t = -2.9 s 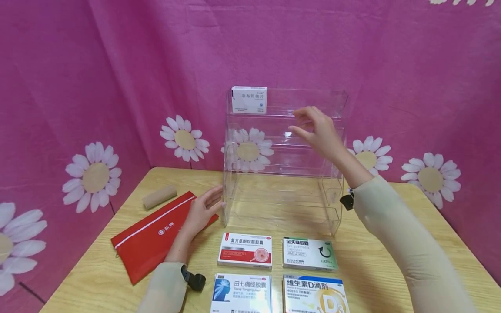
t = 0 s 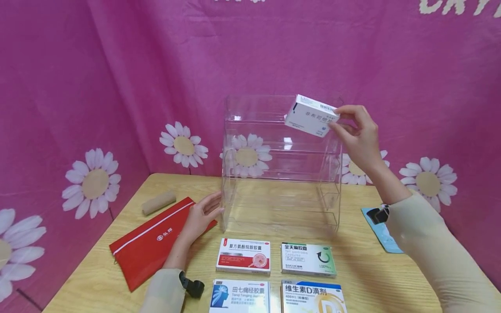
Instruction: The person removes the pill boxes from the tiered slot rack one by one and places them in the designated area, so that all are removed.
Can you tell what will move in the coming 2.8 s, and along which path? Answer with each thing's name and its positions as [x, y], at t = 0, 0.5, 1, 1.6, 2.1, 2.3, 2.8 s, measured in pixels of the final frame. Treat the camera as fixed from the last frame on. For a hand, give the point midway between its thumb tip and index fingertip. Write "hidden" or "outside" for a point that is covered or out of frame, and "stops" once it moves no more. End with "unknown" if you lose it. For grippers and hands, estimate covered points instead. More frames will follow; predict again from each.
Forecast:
small white pill box with blue markings: [312, 116] [347, 166] [367, 230] [374, 274] [372, 275] [373, 275] [369, 272]
right hand: [332, 120] [369, 169] [387, 227] [388, 262] [386, 264] [385, 262] [379, 258]

